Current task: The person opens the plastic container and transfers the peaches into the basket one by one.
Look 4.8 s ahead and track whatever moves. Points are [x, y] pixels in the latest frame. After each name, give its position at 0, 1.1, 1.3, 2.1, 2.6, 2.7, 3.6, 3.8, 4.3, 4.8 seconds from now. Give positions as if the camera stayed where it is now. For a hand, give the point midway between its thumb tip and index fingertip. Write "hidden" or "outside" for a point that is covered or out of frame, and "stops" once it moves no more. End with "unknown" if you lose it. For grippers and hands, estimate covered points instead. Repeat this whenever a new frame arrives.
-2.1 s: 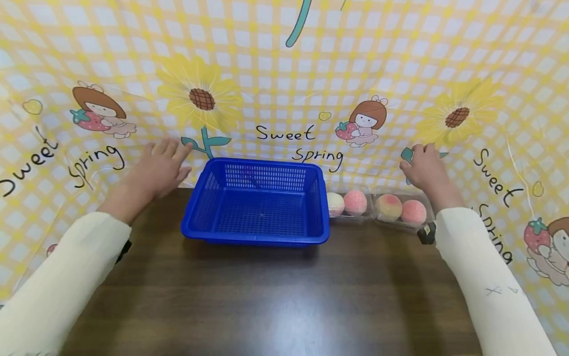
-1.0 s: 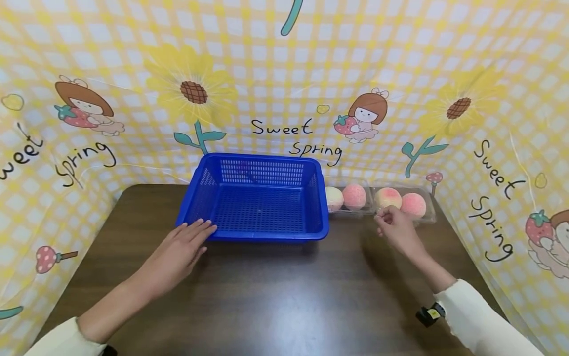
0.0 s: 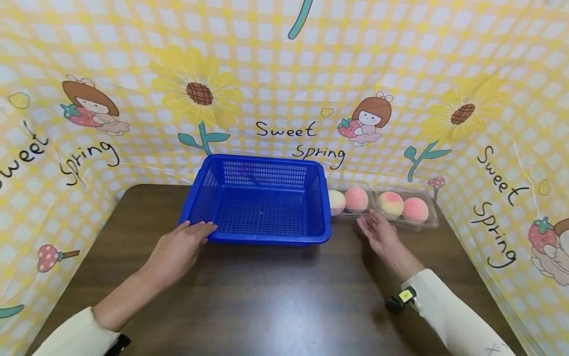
clear plastic clamshell container: [349, 204] [349, 206] [350, 208] [352, 222] [353, 230] [353, 233] [352, 239] [353, 240] [354, 241] [361, 252]
pink peach: [357, 200] [357, 203] [358, 206] [361, 221] [363, 230] [362, 232] [364, 238] [365, 240] [364, 241] [373, 253]
right hand: [358, 210] [360, 215] [361, 219] [367, 237] [369, 246] [369, 248] [377, 244] [372, 236] [373, 235] [383, 250]

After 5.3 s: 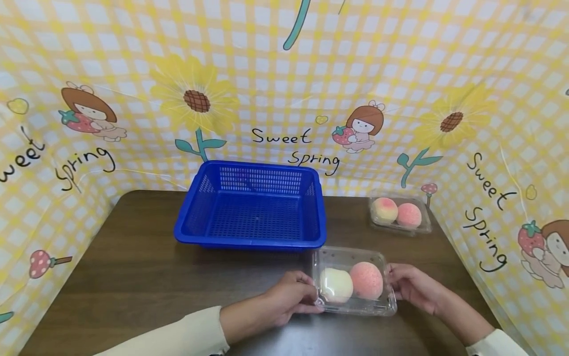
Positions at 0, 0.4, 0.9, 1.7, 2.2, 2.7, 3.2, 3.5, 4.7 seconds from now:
clear plastic clamshell container: [353, 282] [330, 291] [292, 284] [269, 283] stops
pink peach: [366, 281] [346, 291] [308, 286] [288, 281] stops
left hand: [306, 291] [280, 299] [243, 290] [222, 288] [219, 280] [270, 288] [267, 290] [266, 291] [273, 282]
right hand: [376, 276] [358, 287] [321, 283] [298, 279] [297, 276] [299, 290] [299, 294] stops

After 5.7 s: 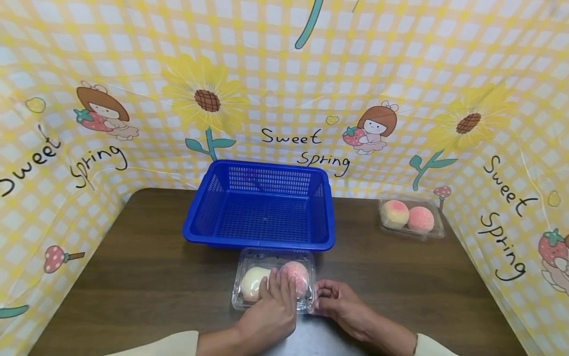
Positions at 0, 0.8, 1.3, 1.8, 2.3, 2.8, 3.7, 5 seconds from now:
clear plastic clamshell container: [275, 281] [276, 282] [279, 287] [279, 297] [279, 304] [273, 298] stops
pink peach: [293, 279] [293, 279] [294, 281] [292, 284] [287, 287] [276, 278] stops
left hand: [284, 288] [283, 289] [268, 289] [251, 313] [260, 326] [266, 319] [265, 311] [268, 312]
right hand: [302, 297] [305, 299] [310, 295] [309, 286] [309, 285] [299, 302] [293, 321] [291, 318]

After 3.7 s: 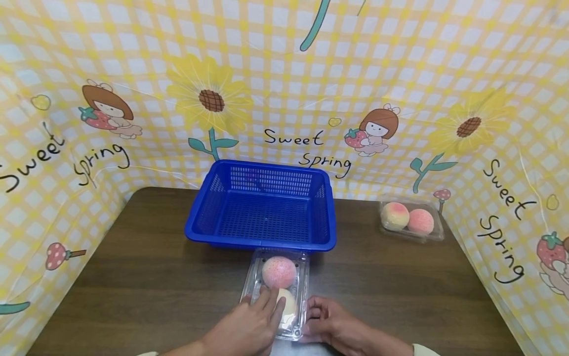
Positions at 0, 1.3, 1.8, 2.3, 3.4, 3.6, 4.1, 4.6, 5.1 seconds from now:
left hand: [267, 310] [270, 311] [266, 306] [279, 334] [191, 346] [189, 347] [199, 341] [201, 331] [203, 331]
right hand: [294, 320] [293, 318] [296, 321] [300, 324] [306, 322] [306, 322] [305, 319] [304, 316] [304, 311]

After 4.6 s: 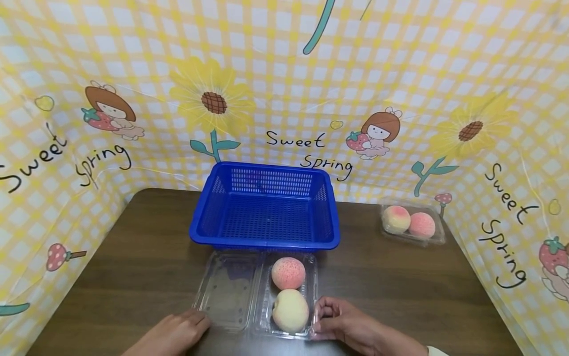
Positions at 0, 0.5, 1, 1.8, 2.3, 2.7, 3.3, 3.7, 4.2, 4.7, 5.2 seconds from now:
pink peach: [288, 274] [288, 274] [288, 274] [285, 273] [283, 273] [284, 273] [292, 262] [294, 249] [291, 235] [280, 219] [273, 201]
left hand: [201, 333] [203, 333] [203, 270] [198, 241] stops
right hand: [305, 319] [305, 314] [294, 277] [273, 271] [272, 271] [277, 271] [286, 258] [286, 245] [282, 233] [272, 216] [265, 198]

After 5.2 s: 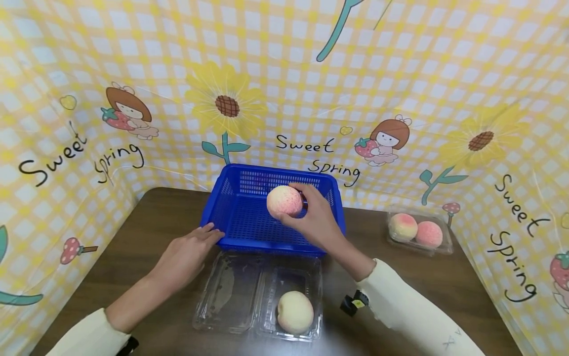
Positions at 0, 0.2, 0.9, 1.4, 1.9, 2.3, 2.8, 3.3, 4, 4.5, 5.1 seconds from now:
pink peach: [284, 203] [283, 196] [265, 177] [259, 170] [250, 172] [244, 176] [242, 183] [241, 189] [245, 195] stops
right hand: [274, 201] [272, 193] [254, 176] [249, 171] [239, 172] [235, 176] [233, 181] [232, 188] [235, 189] [233, 182] [252, 209]

